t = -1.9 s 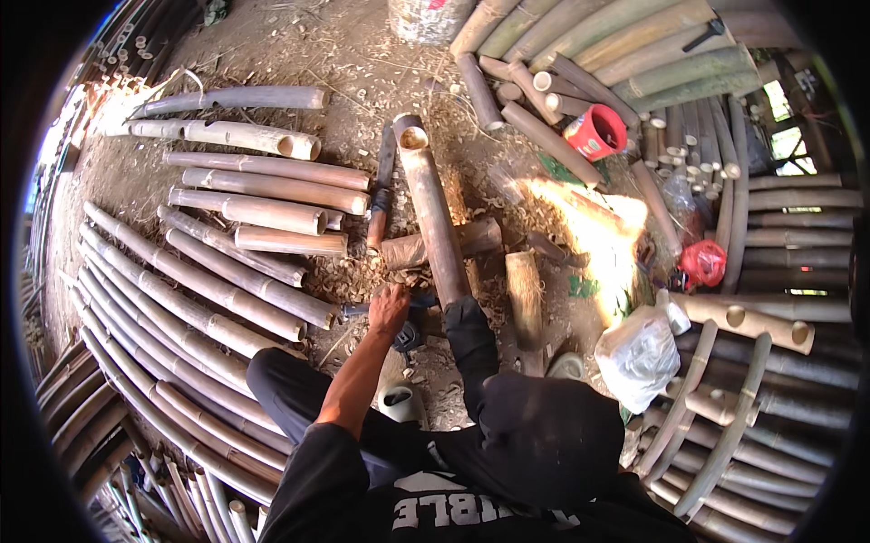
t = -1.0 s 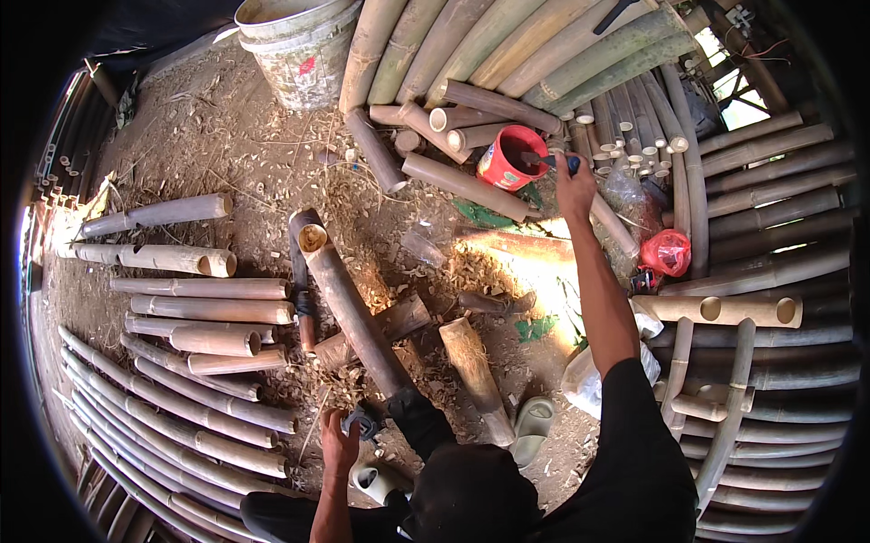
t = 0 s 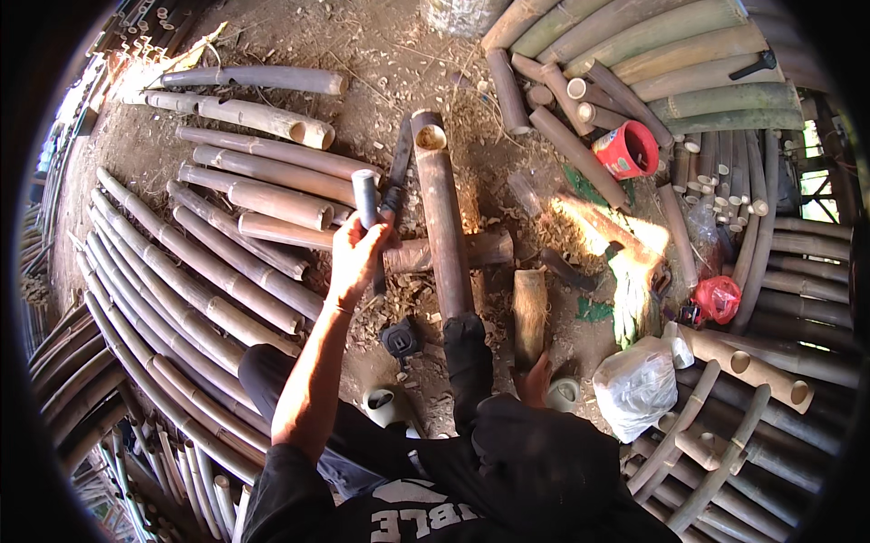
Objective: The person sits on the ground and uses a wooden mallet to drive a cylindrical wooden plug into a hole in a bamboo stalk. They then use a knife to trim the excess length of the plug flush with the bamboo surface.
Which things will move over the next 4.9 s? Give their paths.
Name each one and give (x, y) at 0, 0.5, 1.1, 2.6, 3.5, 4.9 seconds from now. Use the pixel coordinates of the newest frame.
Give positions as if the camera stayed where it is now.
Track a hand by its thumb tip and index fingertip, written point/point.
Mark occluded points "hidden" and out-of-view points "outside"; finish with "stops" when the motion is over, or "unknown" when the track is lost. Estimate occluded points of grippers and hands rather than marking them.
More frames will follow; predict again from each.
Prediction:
blue-handled chisel: (370, 228) (387, 197) (442, 194) (456, 179) (419, 207) (427, 191)
wooden club mallet: (530, 326) (523, 337) (523, 341) (587, 92) (604, 151) (543, 105)
left hand: (386, 218)/(387, 215) (412, 179)/(404, 201) (466, 183)/(458, 202) (473, 173)/(469, 186) (441, 190)/(433, 206) (439, 182)/(442, 187)
right hand: (511, 369)/(545, 350) (521, 393)/(546, 359) (512, 396)/(533, 366) (550, 79)/(570, 9) (587, 192)/(618, 144) (527, 160)/(560, 88)

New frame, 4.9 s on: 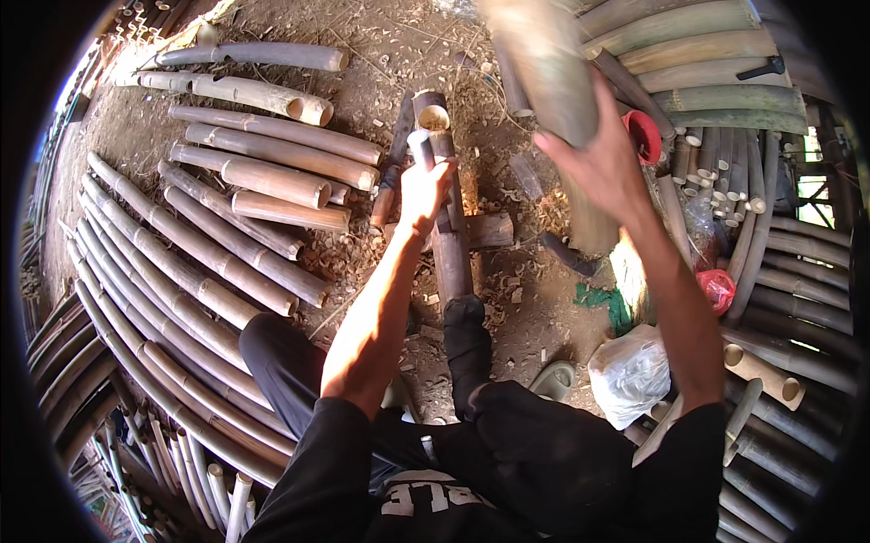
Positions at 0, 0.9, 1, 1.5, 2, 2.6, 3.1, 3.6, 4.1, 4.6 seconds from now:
blue-handled chisel: (430, 171) (472, 309) (482, 303) (487, 301) (486, 299) (490, 298) (492, 290) (488, 275) (483, 270) (490, 288)
wooden club mallet: (560, 88) (506, 318) (509, 326) (507, 334) (509, 342) (509, 340) (514, 334) (550, 318) (543, 310) (659, 355)
left hand: (442, 162)/(445, 167) (490, 332)/(489, 306) (495, 339)/(494, 309) (494, 333)/(498, 302) (494, 327)/(499, 298) (494, 326)/(502, 297) (504, 320)/(506, 293) (504, 304)/(510, 279) (499, 301)/(504, 280) (506, 318)/(500, 293)
right hand: (542, 142)/(577, 73) (505, 374)/(532, 336) (498, 377)/(526, 345) (494, 382)/(520, 351) (494, 385)/(518, 359) (496, 384)/(518, 362) (504, 383)/(527, 358) (526, 390)/(555, 351) (511, 392)/(552, 350) (598, 411)/(613, 370)

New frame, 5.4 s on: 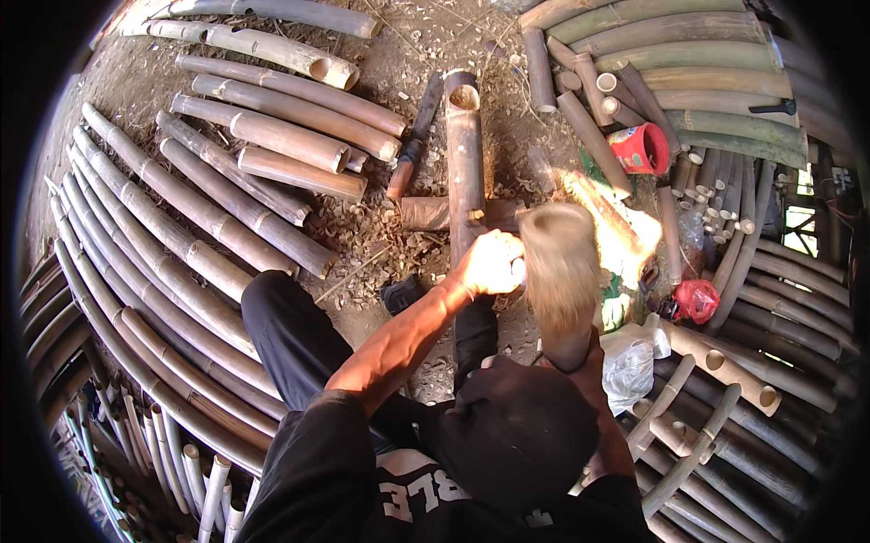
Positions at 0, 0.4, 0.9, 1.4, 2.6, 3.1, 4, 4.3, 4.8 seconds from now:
blue-handled chisel: (499, 255) (504, 257) (501, 254) (474, 155) (488, 172) (511, 168) (433, 156) (454, 175) (453, 173)
wooden club mallet: (561, 282) (559, 293) (559, 291) (640, 302) (694, 210) (742, 153) (670, 210) (671, 190) (664, 187)
left hand: (519, 268)/(523, 256) (524, 274)/(530, 256) (518, 273)/(524, 253) (498, 148)/(495, 160) (512, 165)/(508, 178) (519, 174)/(519, 171) (448, 133)/(443, 157) (477, 161)/(467, 176) (478, 163)/(472, 179)
right hand: (544, 363)/(580, 320) (536, 378)/(563, 343) (532, 368)/(560, 334) (599, 358)/(598, 330) (672, 269)/(671, 218) (728, 107)/(769, 90) (645, 265)/(646, 230) (650, 270)/(648, 222) (655, 252)/(644, 200)

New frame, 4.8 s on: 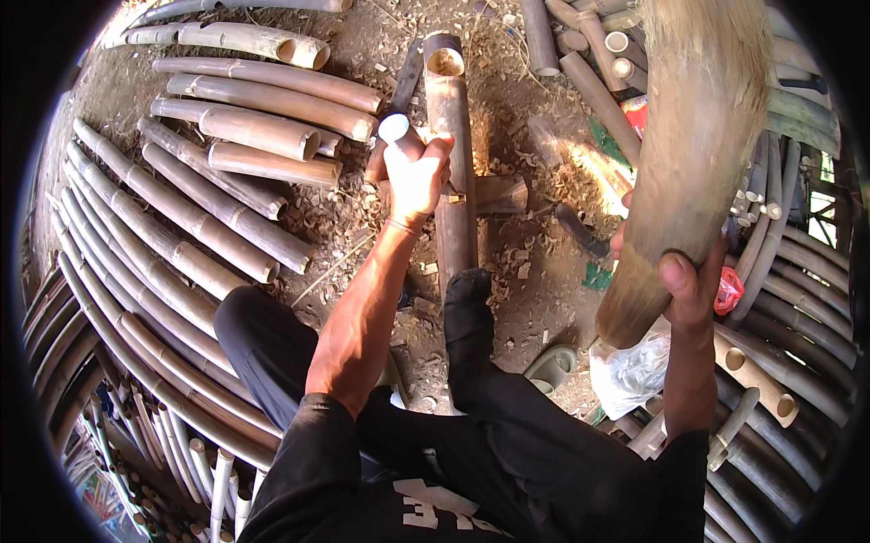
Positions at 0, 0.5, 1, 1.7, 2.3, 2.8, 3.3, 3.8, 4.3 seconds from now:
blue-handled chisel: (417, 153) (423, 139) (415, 135) (391, 152) (441, 165) (496, 202) (488, 217) (426, 173) (440, 177)
wooden club mallet: (687, 163) (632, 104) (569, 55) (519, 326) (583, 286) (737, 324) (684, 246) (700, 234) (725, 216)
left hand: (447, 138)/(440, 158) (447, 132)/(441, 146) (444, 128)/(436, 143) (424, 135)/(423, 155) (476, 159)/(470, 174) (519, 190)/(503, 196) (505, 199)/(499, 212) (455, 156)/(442, 174) (470, 167)/(462, 185)

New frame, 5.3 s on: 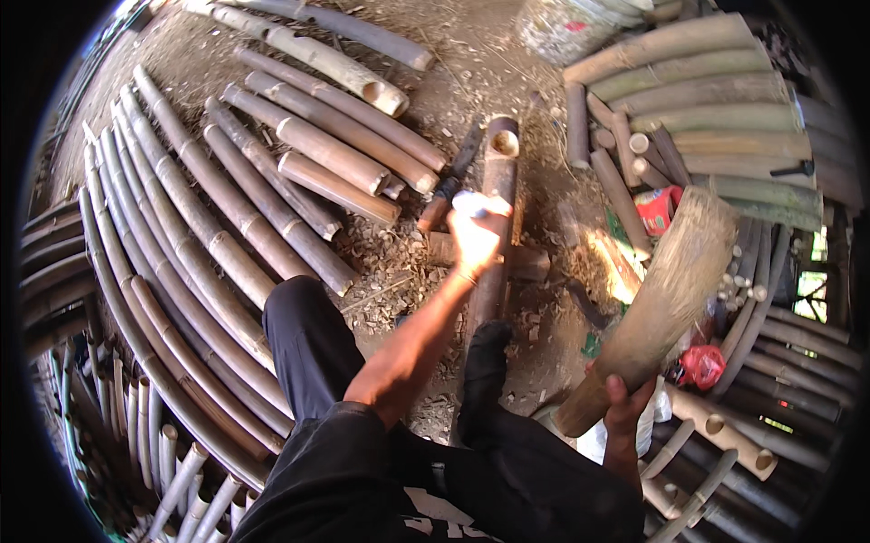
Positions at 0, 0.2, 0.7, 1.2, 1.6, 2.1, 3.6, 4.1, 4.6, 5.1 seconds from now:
blue-handled chisel: (477, 212) (466, 199) (484, 219) (484, 221) (483, 219) (483, 216) (478, 217) (477, 217) (469, 220) (498, 213)
wooden club mallet: (655, 310) (648, 306) (657, 272) (667, 243) (677, 230) (674, 229) (652, 217) (648, 216) (533, 166) (595, 191)
left hand: (504, 205)/(500, 216) (494, 187)/(487, 199) (506, 213)/(501, 229) (507, 216)/(503, 230) (506, 214)/(502, 230) (507, 211)/(501, 228) (502, 212)/(494, 224) (501, 211)/(492, 224) (497, 215)/(488, 222) (527, 222)/(519, 226)
right hand: (610, 376)/(639, 333) (620, 366)/(638, 331) (622, 354)/(641, 304) (621, 348)/(654, 284) (638, 317)/(675, 243) (640, 300)/(679, 222) (633, 266)/(664, 190) (632, 256)/(658, 190) (588, 240)/(599, 150) (596, 273)/(642, 197)

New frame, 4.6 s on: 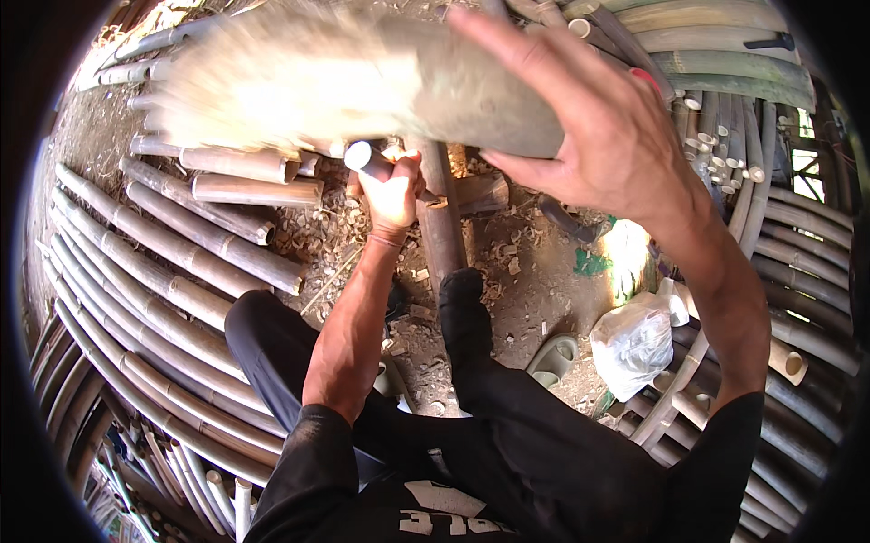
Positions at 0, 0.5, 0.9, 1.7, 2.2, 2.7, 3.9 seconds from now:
blue-handled chisel: (385, 172) (411, 154) (398, 175) (395, 175) (395, 176) (391, 179) (416, 167)
wooden club mallet: (394, 88) (507, 88) (603, 137) (612, 124) (609, 125) (373, 114) (627, 160)
left hand: (417, 154)/(409, 167) (450, 152)/(444, 160) (426, 157)/(419, 177) (423, 158)/(417, 176) (425, 157)/(417, 178) (411, 163)/(406, 169) (446, 155)/(432, 173)
right hand: (520, 159)/(481, 28) (545, 202)/(584, 79) (591, 214)/(632, 108) (578, 195)/(636, 57) (559, 179)/(637, 3) (460, 184)/(403, 51) (620, 250)/(652, 156)

